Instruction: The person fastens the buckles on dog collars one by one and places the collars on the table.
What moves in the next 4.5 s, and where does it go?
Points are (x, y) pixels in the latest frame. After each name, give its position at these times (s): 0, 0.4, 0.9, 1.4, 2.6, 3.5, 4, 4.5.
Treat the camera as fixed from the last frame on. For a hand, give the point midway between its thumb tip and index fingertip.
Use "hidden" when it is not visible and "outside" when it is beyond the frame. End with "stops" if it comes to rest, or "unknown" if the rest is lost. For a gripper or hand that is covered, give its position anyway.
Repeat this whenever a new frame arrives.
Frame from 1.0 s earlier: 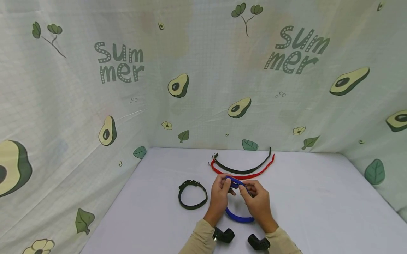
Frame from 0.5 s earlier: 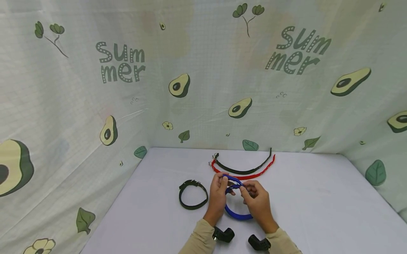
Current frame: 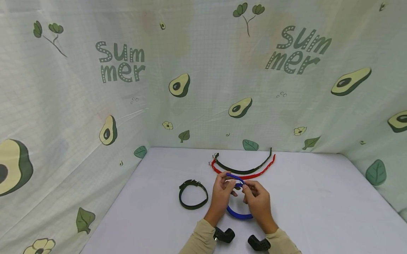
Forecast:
left hand: (235, 179) (242, 186) stops

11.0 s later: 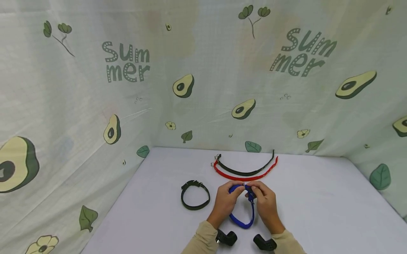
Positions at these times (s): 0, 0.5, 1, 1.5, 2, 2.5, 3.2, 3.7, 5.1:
blue dog collar: (241, 224) (241, 225) (241, 223) (240, 225) (243, 225) (239, 214) (235, 211) (232, 211) (230, 220)
left hand: (247, 187) (246, 188) (242, 187) (239, 187) (238, 189) (229, 184) (223, 187) (220, 191) (215, 196)
right hand: (253, 187) (251, 188) (248, 190) (245, 190) (246, 189) (249, 191) (249, 197) (246, 198) (245, 201)

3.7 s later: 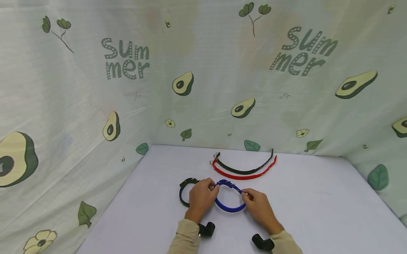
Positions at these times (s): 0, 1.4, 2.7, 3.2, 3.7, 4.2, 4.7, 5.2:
blue dog collar: (230, 210) (227, 218) stops
red dog collar: (245, 178) (245, 178) (245, 179) (246, 180) (247, 184) (247, 192) (245, 201) (248, 210)
left hand: (218, 189) (213, 194) (222, 175) (220, 176) (220, 177) (222, 173) (218, 169) (220, 174)
right hand: (244, 196) (243, 200) (267, 173) (268, 178) (271, 182) (271, 187) (273, 182) (273, 186)

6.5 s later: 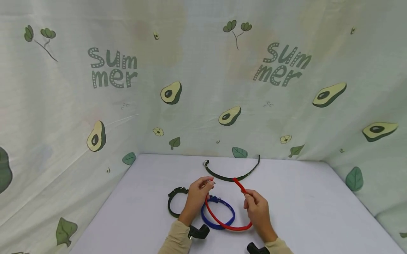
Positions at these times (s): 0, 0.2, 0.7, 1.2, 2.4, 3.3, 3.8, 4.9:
left hand: (215, 182) (215, 184) (219, 184) (225, 187) (225, 188) (225, 186) (230, 188) (233, 188)
right hand: (247, 195) (246, 197) (237, 197) (237, 197) (239, 195) (235, 196) stops

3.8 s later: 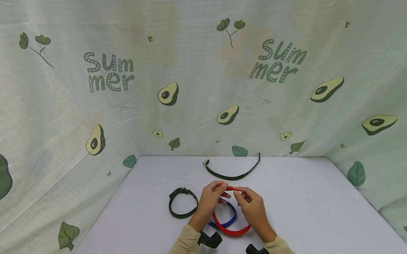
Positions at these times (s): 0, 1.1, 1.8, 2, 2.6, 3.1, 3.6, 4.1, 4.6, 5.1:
red dog collar: (233, 234) (234, 235) (235, 231) (235, 231) (238, 220) (239, 218) (240, 218) (240, 222) (240, 225) (239, 226)
left hand: (230, 187) (232, 187) (232, 186) (230, 185) (221, 181) (220, 181) (242, 196) (243, 197) (244, 199) (241, 196)
right hand: (235, 194) (232, 194) (238, 196) (239, 197) (243, 195) (244, 195) (244, 194) (245, 193) (242, 190) (245, 187)

